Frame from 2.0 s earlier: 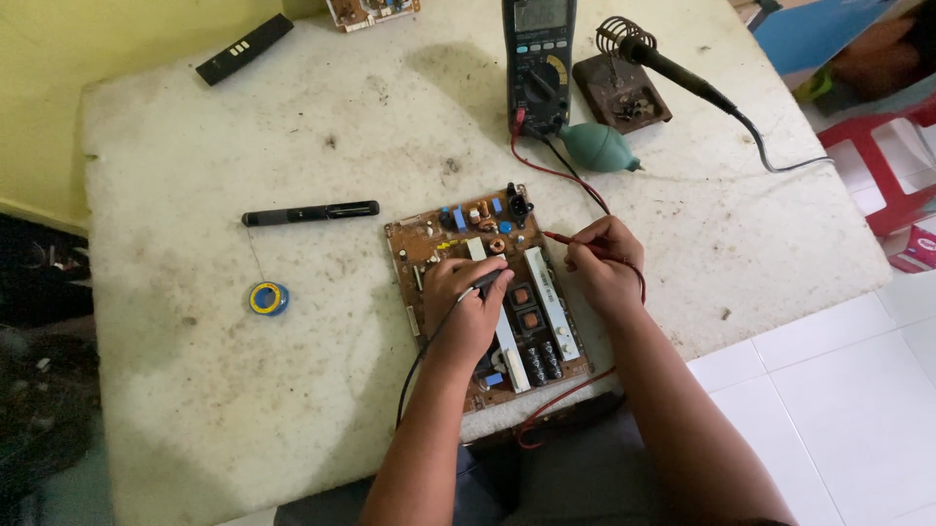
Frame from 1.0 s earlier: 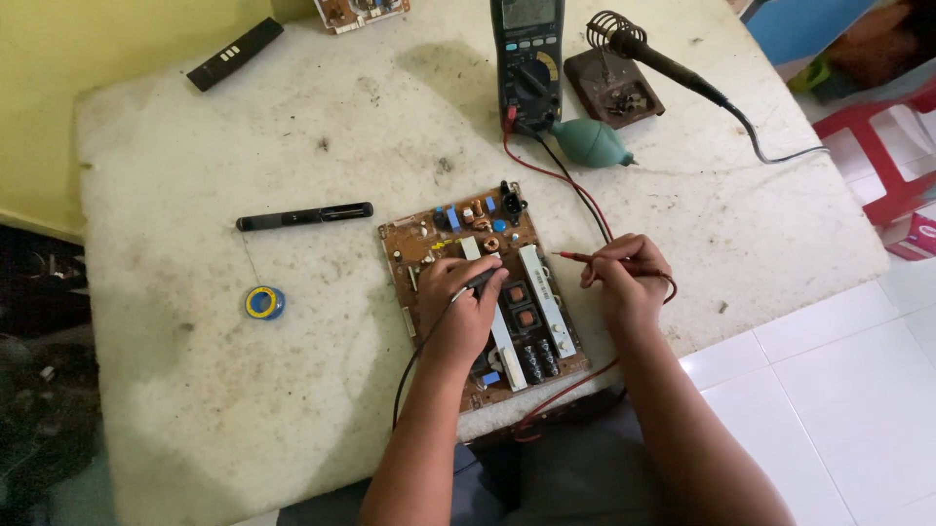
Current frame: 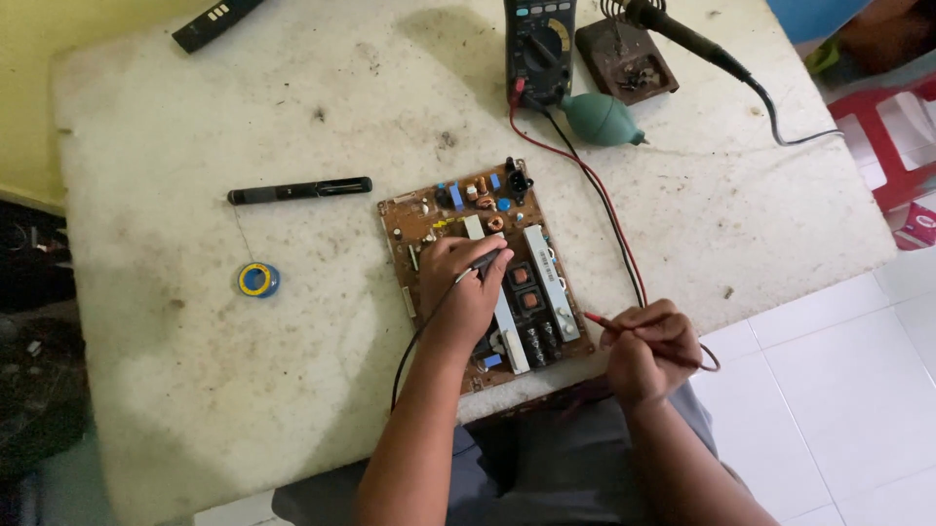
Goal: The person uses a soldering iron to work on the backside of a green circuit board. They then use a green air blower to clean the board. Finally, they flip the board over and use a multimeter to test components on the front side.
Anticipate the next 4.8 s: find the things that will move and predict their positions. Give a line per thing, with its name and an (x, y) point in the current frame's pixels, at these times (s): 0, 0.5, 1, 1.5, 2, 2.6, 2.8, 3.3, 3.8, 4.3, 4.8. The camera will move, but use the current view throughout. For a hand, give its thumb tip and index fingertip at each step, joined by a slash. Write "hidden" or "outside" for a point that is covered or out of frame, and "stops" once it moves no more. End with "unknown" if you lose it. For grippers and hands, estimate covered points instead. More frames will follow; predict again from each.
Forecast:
red multimeter probe: (619, 330) (573, 350) (563, 349) stops
right hand: (618, 330)/(645, 345) (581, 360)/(590, 374) (556, 349)/(560, 358) (549, 336)/(550, 340) (559, 349)/(558, 360) (557, 353)/(568, 368) (557, 352)/(568, 369) (560, 351)/(561, 368) stops

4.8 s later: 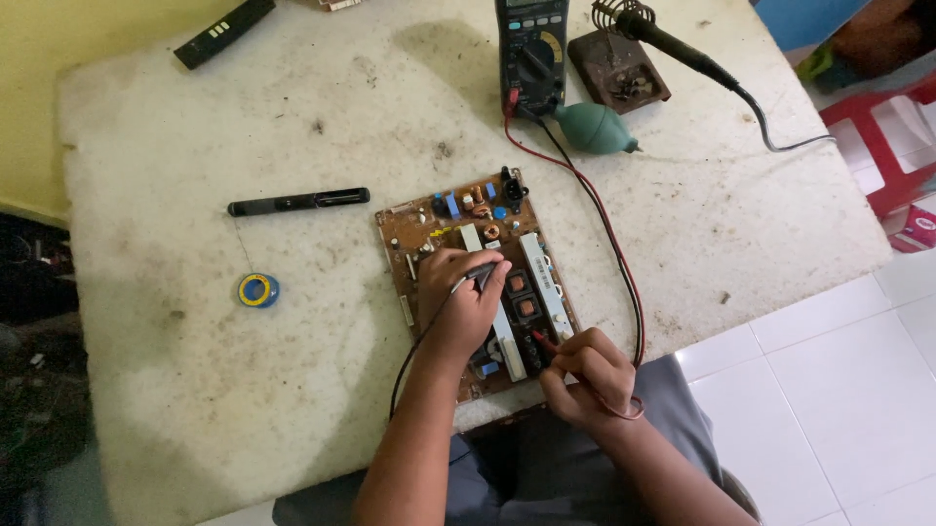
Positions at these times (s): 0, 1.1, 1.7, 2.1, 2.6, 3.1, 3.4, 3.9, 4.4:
black multimeter probe: (481, 270) (482, 266) (481, 266) (481, 267) (482, 266) (420, 315) (427, 332) (436, 313) (421, 310)
left hand: (509, 256)/(501, 257) (505, 261)/(503, 256) (506, 262)/(504, 257) (507, 261)/(503, 257) (506, 262)/(504, 257) (442, 305)/(438, 292) (449, 320)/(445, 310) (460, 300)/(459, 302) (446, 298)/(443, 293)

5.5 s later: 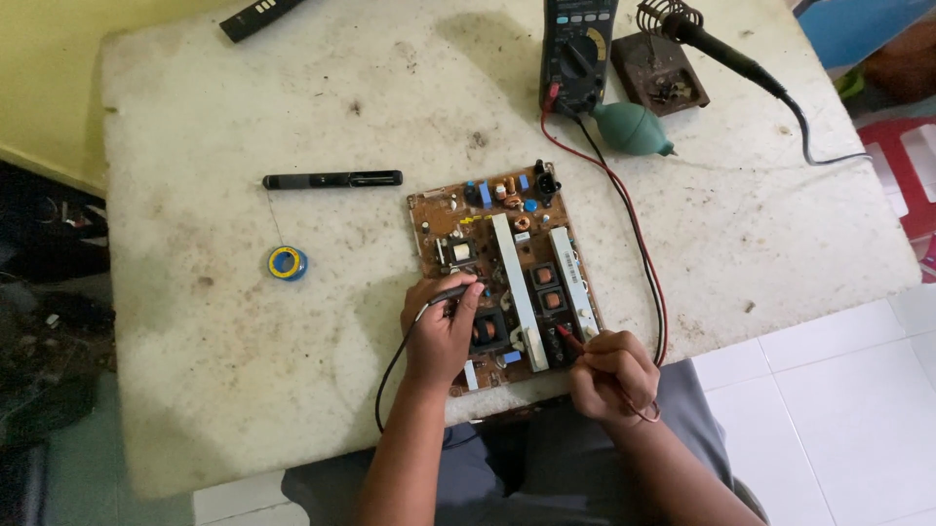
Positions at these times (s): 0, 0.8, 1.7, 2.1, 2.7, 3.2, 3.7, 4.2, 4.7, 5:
red multimeter probe: (582, 348) (584, 348) (519, 383) stops
black multimeter probe: (452, 292) (452, 293) (454, 291) (452, 290) (394, 349) (408, 321) stops
left hand: (477, 281)/(474, 279) (477, 282)/(472, 276) (477, 285)/(473, 278) (474, 287)/(472, 278) (416, 336)/(418, 329) (432, 321)/(433, 312) stops
right hand: (585, 355)/(589, 366) (588, 356)/(590, 367) (514, 398)/(521, 404) (510, 398)/(521, 404) (518, 396)/(527, 408) stops

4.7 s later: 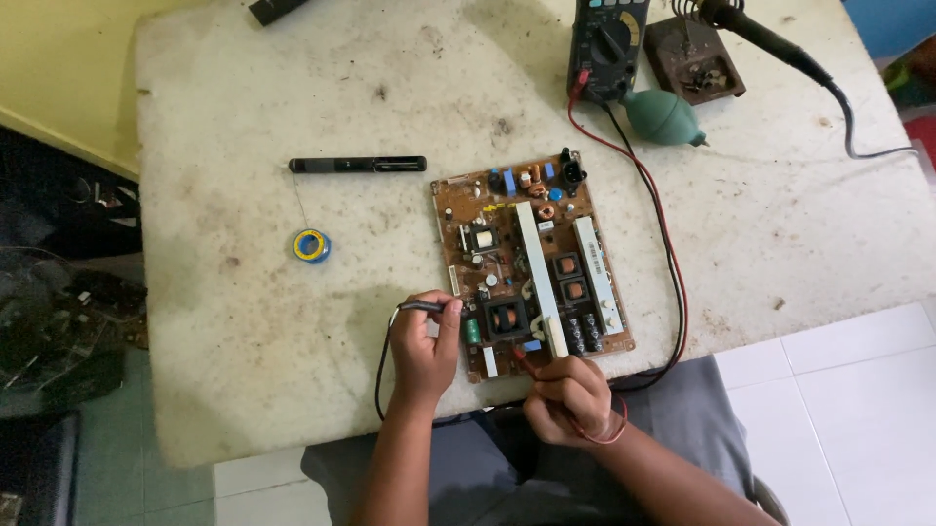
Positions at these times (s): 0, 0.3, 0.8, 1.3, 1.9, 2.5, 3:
red multimeter probe: (535, 373) (536, 373) (535, 372) (535, 373) (535, 373) (544, 279) (541, 282)
right hand: (538, 385)/(548, 397) (540, 385)/(547, 396) (538, 385)/(545, 395) (537, 385)/(543, 395) (537, 388)/(541, 395) (548, 281)/(554, 288) (537, 291)/(539, 297)

